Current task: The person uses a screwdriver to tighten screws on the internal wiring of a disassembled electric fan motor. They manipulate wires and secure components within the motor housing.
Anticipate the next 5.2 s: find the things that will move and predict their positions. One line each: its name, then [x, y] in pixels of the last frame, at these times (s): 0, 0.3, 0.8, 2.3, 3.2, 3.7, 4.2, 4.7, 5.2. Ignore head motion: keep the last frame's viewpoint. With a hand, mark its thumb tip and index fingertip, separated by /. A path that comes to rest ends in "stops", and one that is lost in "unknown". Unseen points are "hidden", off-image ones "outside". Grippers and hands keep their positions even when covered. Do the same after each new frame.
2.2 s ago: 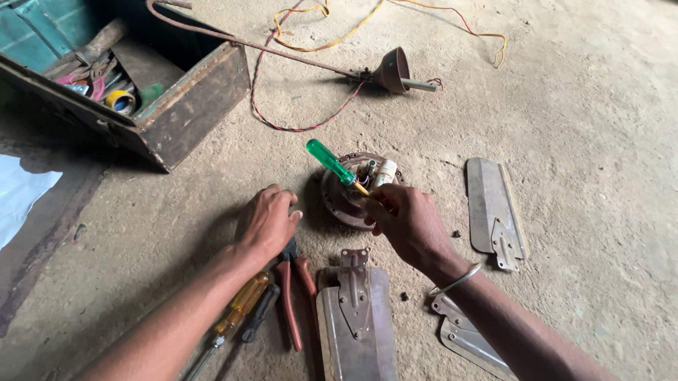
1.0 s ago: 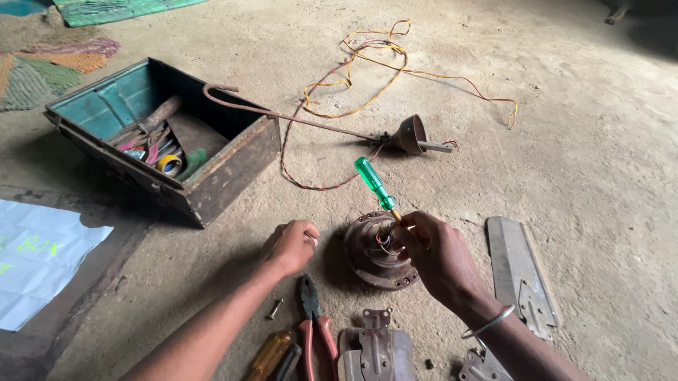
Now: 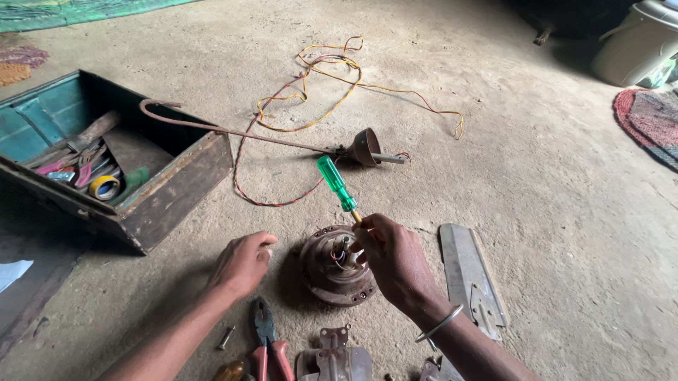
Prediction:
green-handled screwdriver with yellow shaft: [353, 212] [349, 213] [342, 217] [347, 221] [337, 253] [343, 277] [365, 323] [366, 342] [364, 335]
left hand: [266, 255]/[270, 243] [289, 274]/[294, 239] [294, 248]/[293, 259] [332, 239]/[337, 234] [346, 244]/[350, 248] [354, 273]/[358, 278] [376, 326]/[370, 327] [366, 367]/[369, 351] [366, 368]/[369, 349]
right hand: [360, 231]/[357, 234] [356, 231]/[355, 236] [352, 236]/[352, 240] [346, 237]/[343, 238] [350, 254]/[358, 232] [365, 282]/[368, 271] [386, 340]/[387, 332] [387, 373]/[389, 364] [387, 379]/[389, 370]

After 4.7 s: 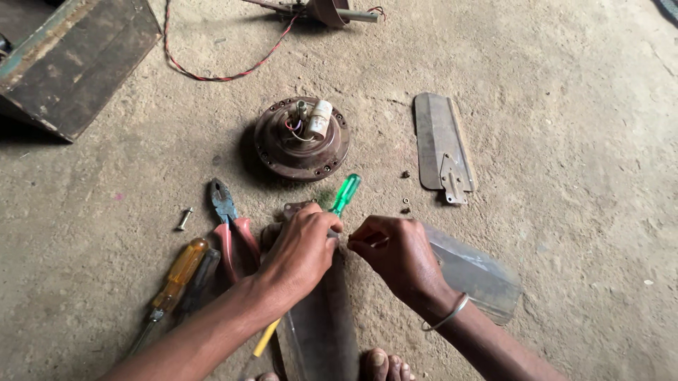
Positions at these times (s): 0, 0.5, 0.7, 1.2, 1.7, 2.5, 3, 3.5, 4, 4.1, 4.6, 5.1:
green-handled screwdriver with yellow shaft: [332, 218] [331, 212] [332, 212] [328, 183] [284, 208] [250, 238] [249, 242] [242, 239] stops
left hand: [334, 242]/[337, 227] [335, 243]/[337, 226] [335, 234]/[338, 224] [326, 202]/[335, 200] [277, 216]/[297, 193] [236, 226]/[261, 227] [260, 220]/[278, 219] [313, 129]/[322, 99] [318, 125]/[318, 107] [318, 125]/[316, 107] [309, 125]/[320, 96] [308, 128]/[302, 107]
right hand: [354, 245]/[357, 237] [354, 250]/[357, 242] [358, 250]/[357, 240] [345, 219]/[346, 210] [346, 199]/[348, 186] [348, 148]/[355, 125] [311, 128]/[319, 82] [319, 126]/[318, 104] [318, 149]/[330, 103] [320, 147]/[330, 104] [316, 152]/[337, 120] [325, 142]/[338, 123]

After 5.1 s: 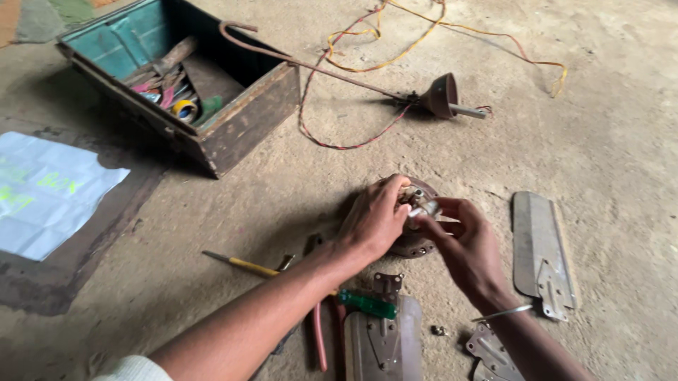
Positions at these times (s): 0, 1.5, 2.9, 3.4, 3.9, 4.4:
white cylindrical motor capacitor: [422, 212] [409, 212] [413, 208] [410, 210] stops
left hand: [408, 207]/[406, 187] [397, 221]/[401, 195] [399, 210]/[399, 204] [399, 206]/[385, 200] [399, 202]/[399, 189] [401, 200]/[399, 193]
right hand: [423, 223]/[436, 207] [416, 223]/[424, 216] [408, 220]/[428, 208] [413, 220]/[426, 200] [416, 203]/[413, 185] [422, 205]/[419, 186]

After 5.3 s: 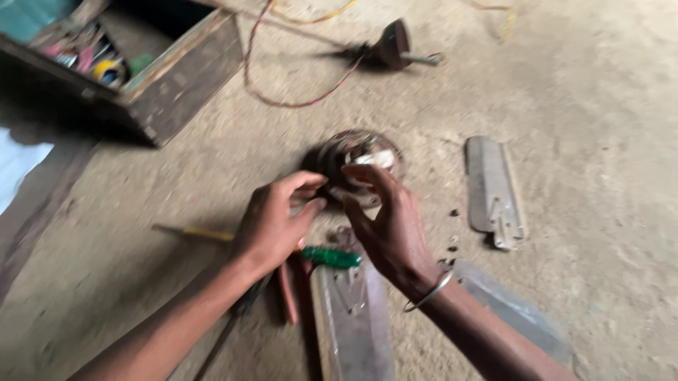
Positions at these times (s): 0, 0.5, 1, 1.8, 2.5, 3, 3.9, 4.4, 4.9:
amber-handled screwdriver: hidden hidden [251, 259] [358, 206] [411, 193] [404, 189] [408, 200] [407, 204] [419, 202]
left hand: [326, 198]/[326, 173] [268, 251]/[267, 243] [232, 274]/[243, 258] [342, 187]/[366, 187] [372, 166]/[377, 138] [375, 148]/[370, 139] [362, 147]/[365, 140] [363, 150]/[365, 133] [357, 149]/[367, 135]
right hand: [347, 197]/[349, 165] [279, 248]/[272, 216] [260, 273]/[249, 247] [342, 218]/[349, 169] [411, 209]/[406, 220] [407, 196]/[391, 214] [411, 207]/[398, 224] [413, 210]/[402, 226] [421, 206]/[422, 204]

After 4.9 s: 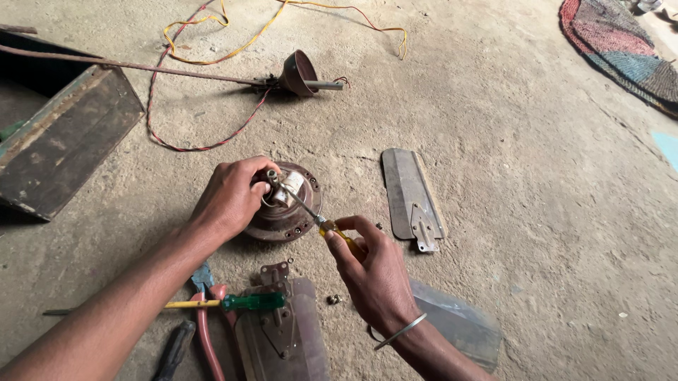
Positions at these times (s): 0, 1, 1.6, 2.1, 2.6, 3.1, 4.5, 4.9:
white cylindrical motor capacitor: [288, 186] [289, 197] [285, 196] [278, 202] hidden hidden hidden hidden
right hand: [331, 235]/[337, 231] [325, 235]/[334, 222] [333, 235]/[342, 222] [333, 236]/[341, 221] [332, 237]/[342, 225] [328, 246]/[335, 236] [321, 246]/[332, 242] [319, 245]/[331, 231]

